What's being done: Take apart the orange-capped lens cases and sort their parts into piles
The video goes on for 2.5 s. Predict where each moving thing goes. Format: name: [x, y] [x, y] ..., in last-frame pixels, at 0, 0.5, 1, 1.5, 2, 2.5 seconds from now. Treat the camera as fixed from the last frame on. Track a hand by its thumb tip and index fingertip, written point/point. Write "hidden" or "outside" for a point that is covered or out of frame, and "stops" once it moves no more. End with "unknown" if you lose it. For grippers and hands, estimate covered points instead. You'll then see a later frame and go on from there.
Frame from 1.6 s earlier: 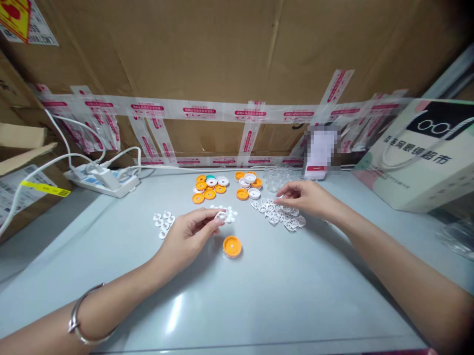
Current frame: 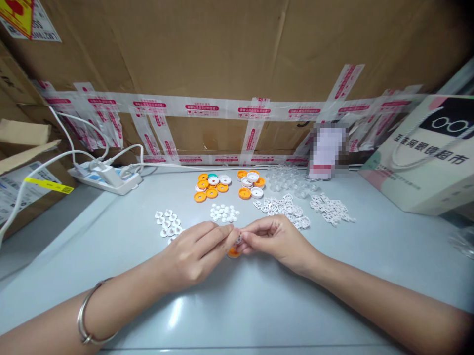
small white round plastic part: [238, 239] [237, 238] [238, 238] [239, 238] [230, 229] [229, 238]
white perforated plastic piece: hidden hidden hidden hidden [277, 205] [239, 234]
left hand: [226, 246]/[241, 236] [224, 242]/[238, 237] [224, 246]/[241, 236] [227, 247]/[242, 237] [225, 235]/[232, 222] [234, 246]/[241, 229]
right hand: [240, 237]/[234, 239] [242, 233]/[234, 241] [239, 232]/[232, 234] [236, 233]/[230, 235] [278, 202]/[279, 206] [233, 243]/[230, 242]

